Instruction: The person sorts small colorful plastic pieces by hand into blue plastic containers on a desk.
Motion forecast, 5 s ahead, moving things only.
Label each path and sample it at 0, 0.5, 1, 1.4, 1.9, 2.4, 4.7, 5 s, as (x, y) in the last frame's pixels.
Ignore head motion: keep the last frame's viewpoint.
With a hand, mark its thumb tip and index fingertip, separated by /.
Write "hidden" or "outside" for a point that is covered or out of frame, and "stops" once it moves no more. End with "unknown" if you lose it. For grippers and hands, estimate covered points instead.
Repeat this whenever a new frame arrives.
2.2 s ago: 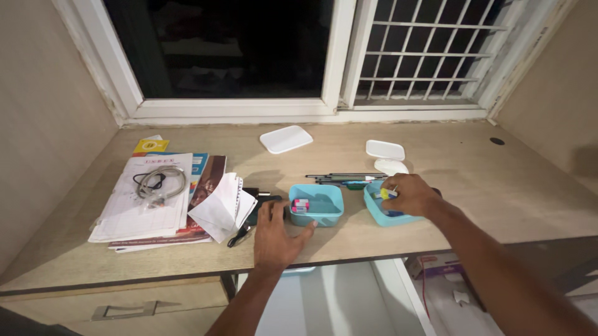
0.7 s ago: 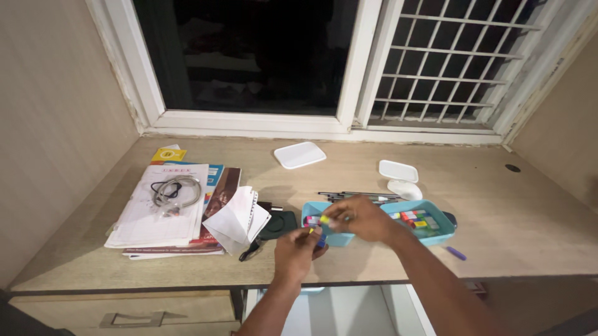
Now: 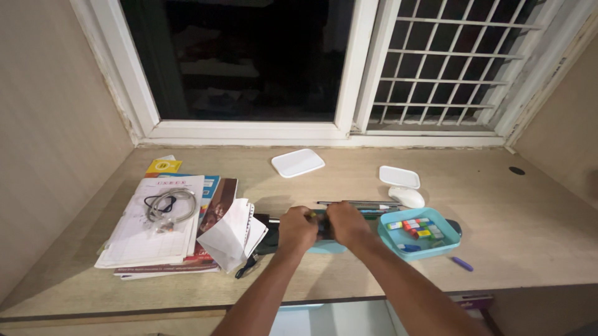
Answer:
left hand: (317, 215)/(318, 218) (319, 216)/(316, 218) (316, 211)/(310, 216) (321, 223)/(312, 218) (320, 226)/(316, 222) (320, 226)/(319, 224) (315, 232)/(312, 228) (310, 231)/(308, 226)
right hand: (335, 224)/(332, 222) (335, 217)/(323, 209) (334, 232)/(329, 222) (334, 230)/(330, 223) (331, 234)/(326, 226) (332, 236)/(328, 227) unknown

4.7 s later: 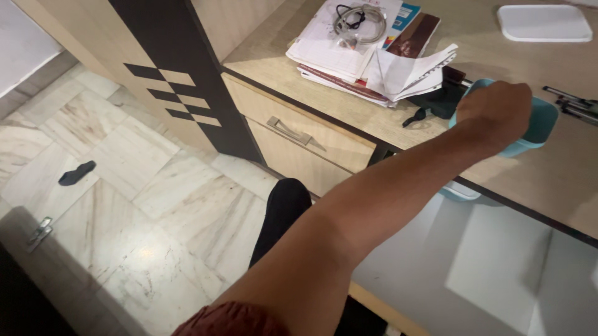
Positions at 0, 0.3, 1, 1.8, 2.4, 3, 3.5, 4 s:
small light blue plastic container: (521, 121) (517, 133) (516, 132) (524, 109) (553, 116) (537, 118) (548, 127) (548, 127)
left hand: (519, 115)/(515, 110) (505, 115)/(504, 108) (516, 117)/(510, 101) (521, 122)/(503, 117) (532, 119)/(528, 111) (517, 129)/(530, 89) (504, 126)/(519, 100) (523, 128)/(512, 100)

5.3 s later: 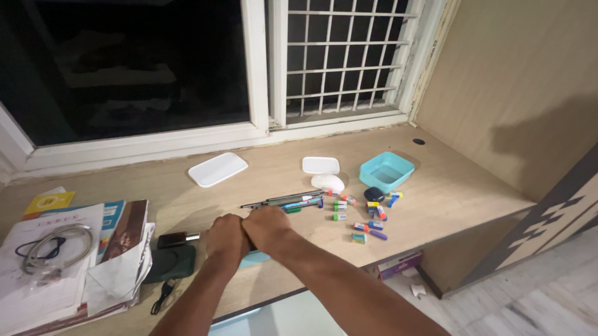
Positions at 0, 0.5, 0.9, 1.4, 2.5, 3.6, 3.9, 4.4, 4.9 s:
green-capped eraser: (339, 217) (339, 217) (339, 217) (334, 213) (253, 233) hidden hidden hidden hidden
left hand: (240, 233)/(241, 231) (248, 239)/(239, 232) (246, 231)/(245, 231) (253, 238)/(251, 231) (242, 240)/(244, 223) (252, 235)/(256, 227) (250, 227)/(254, 225) (252, 231)/(255, 227) (252, 224)/(254, 220)
right hand: (257, 231)/(257, 231) (254, 230)/(254, 230) (268, 221)/(269, 218) (341, 218)/(334, 211) (269, 233)/(264, 228) (344, 202)/(343, 199) (326, 218)/(327, 212) (277, 231)/(272, 226) (282, 227)/(281, 225)

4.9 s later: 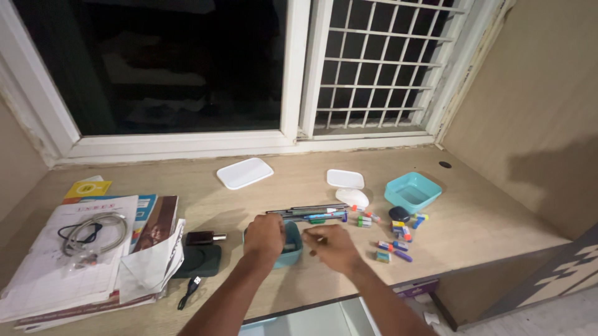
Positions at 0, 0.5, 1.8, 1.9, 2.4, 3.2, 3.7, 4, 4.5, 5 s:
green-capped eraser: (363, 224) (363, 225) (282, 238) (282, 238) hidden hidden (285, 242) stops
green-capped eraser: (364, 219) (364, 219) (364, 219) (364, 219) (364, 219) (364, 219) (364, 219) (364, 219) (366, 223) (283, 238)
left hand: (279, 232)/(281, 228) (281, 247)/(286, 221) (269, 238)/(269, 238) (268, 238)/(270, 237) (263, 235)/(264, 224) (260, 238)/(266, 219) (266, 240)/(267, 221) (279, 248)/(278, 218) (279, 245)/(281, 218) (263, 246)/(268, 245)
right hand: (309, 238)/(307, 236) (369, 229)/(358, 216) (297, 242)/(290, 235) (297, 241)/(291, 236) (291, 247)/(290, 237) (291, 239)/(290, 238) (301, 231)/(296, 228) (368, 211)/(361, 207) (372, 229)/(364, 218) (293, 238)/(287, 230)

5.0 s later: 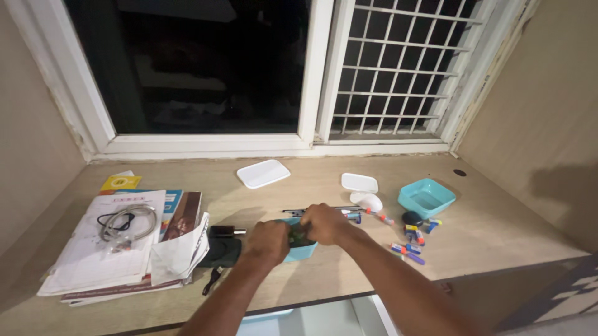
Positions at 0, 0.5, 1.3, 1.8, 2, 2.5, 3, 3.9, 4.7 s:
small light blue plastic container: (296, 242) (296, 242) (296, 242) (296, 242) (296, 242) (290, 235) (280, 243) (291, 234) (287, 240)
orange-capped eraser: (371, 213) (371, 213) (370, 210) (369, 209) (369, 209) (314, 209) (277, 225) (277, 230) (277, 230)
orange-capped eraser: (386, 219) (386, 219) (386, 219) (386, 219) (386, 219) (386, 219) (386, 219) hidden (378, 210)
left hand: (281, 238)/(286, 238) (282, 238)/(287, 242) (287, 231)/(288, 222) (292, 234)/(281, 221) (289, 233)/(278, 222) (260, 227)/(256, 214) (261, 224)/(260, 215) (261, 225)/(261, 217) (267, 222)/(268, 211)
right hand: (309, 233)/(304, 225) (312, 238)/(305, 233) (324, 211)/(325, 210) (373, 216)/(370, 206) (374, 215)/(370, 206) (315, 212)/(314, 206) (280, 231)/(274, 224) (344, 201)/(342, 195) (378, 218)/(373, 202)

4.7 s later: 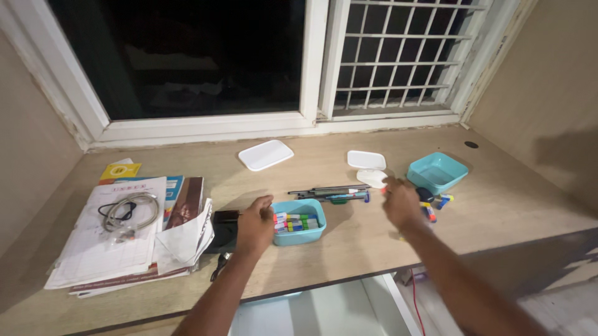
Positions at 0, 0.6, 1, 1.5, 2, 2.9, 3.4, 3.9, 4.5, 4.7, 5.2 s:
orange-capped eraser: (386, 190) (277, 210) (278, 212) (282, 219) hidden hidden hidden hidden hidden hidden hidden
orange-capped eraser with blue sleeve: (407, 227) (407, 227) (407, 227) (407, 226) (408, 226) (302, 205) (283, 219) hidden hidden hidden hidden
orange-capped eraser: (431, 215) (431, 215) (431, 215) (431, 215) (431, 215) (431, 215) (431, 215) (431, 215) (428, 213) (387, 197) (287, 217)
left hand: (269, 208)/(270, 197) (270, 212)/(271, 200) (269, 210)/(271, 201) (268, 211)/(266, 201) (275, 219)/(272, 204) (271, 218)/(271, 201) (272, 221)/(273, 219) (273, 220)/(271, 216) (276, 226)/(272, 213) (275, 227)/(272, 216) (273, 222)/(272, 215)
right hand: (386, 199)/(381, 183) (285, 218)/(280, 203) (287, 217)/(278, 203) (389, 209)/(388, 201) (410, 226)/(404, 224) (303, 209)/(297, 202) (293, 224)/(284, 219) (298, 221)/(298, 213) (423, 214)/(426, 204) (378, 203)/(385, 192) (296, 225)/(291, 220)

